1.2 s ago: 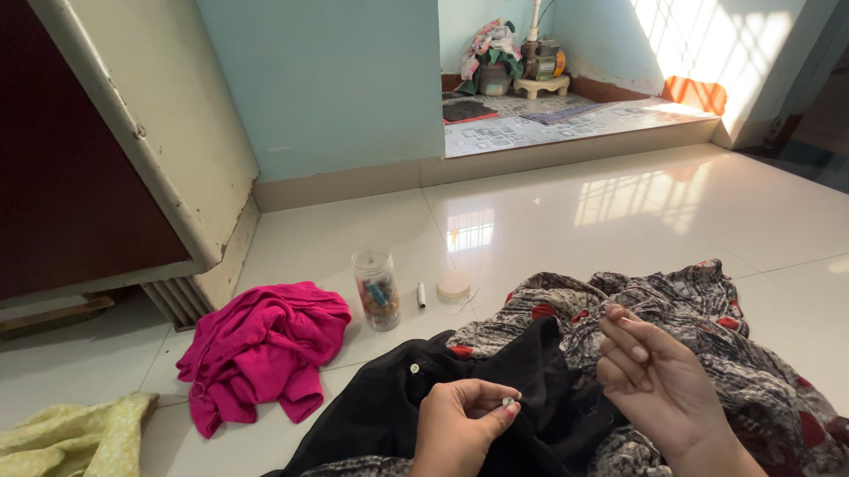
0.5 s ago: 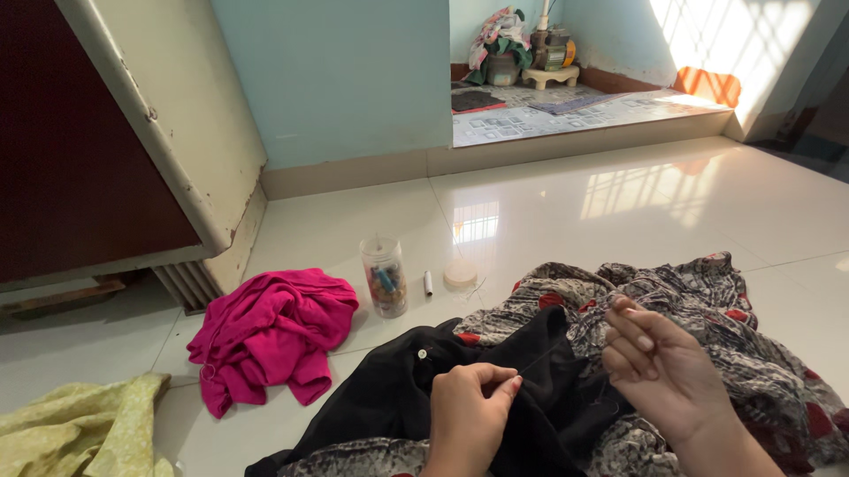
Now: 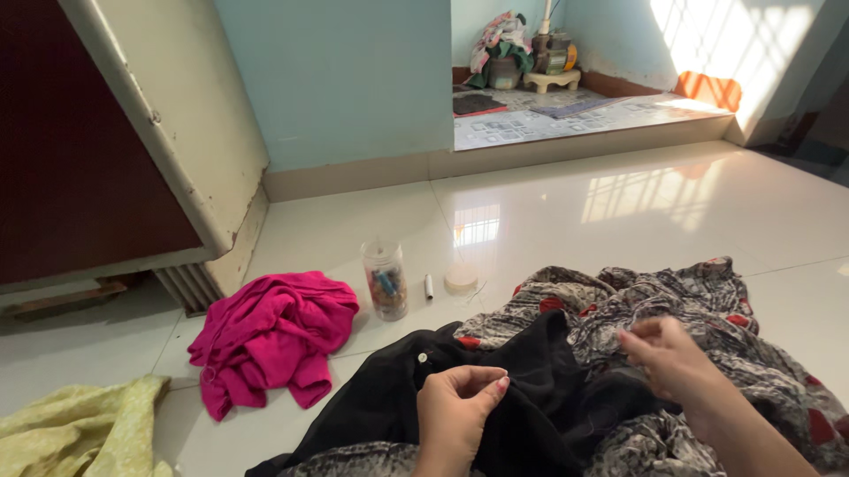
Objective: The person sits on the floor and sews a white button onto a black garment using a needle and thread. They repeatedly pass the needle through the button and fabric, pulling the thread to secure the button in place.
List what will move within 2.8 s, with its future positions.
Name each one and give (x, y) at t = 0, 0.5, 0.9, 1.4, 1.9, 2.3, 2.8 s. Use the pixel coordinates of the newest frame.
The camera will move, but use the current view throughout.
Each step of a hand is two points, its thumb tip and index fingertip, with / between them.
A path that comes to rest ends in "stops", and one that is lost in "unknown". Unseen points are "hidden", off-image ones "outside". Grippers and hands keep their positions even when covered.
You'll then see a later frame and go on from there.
sewing needle with thread: (622, 331) (607, 340) (583, 332) (518, 377) stops
left hand: (505, 379)/(500, 373) (508, 384)/(502, 368) (497, 378)/(493, 364) (510, 385)/(505, 367) (511, 384)/(502, 368) (509, 383)/(501, 364) (515, 382)/(505, 355)
right hand: (626, 339)/(629, 341) (629, 329)/(625, 329) (604, 349)/(589, 338) (535, 377)/(523, 372) (524, 384)/(522, 372) stops

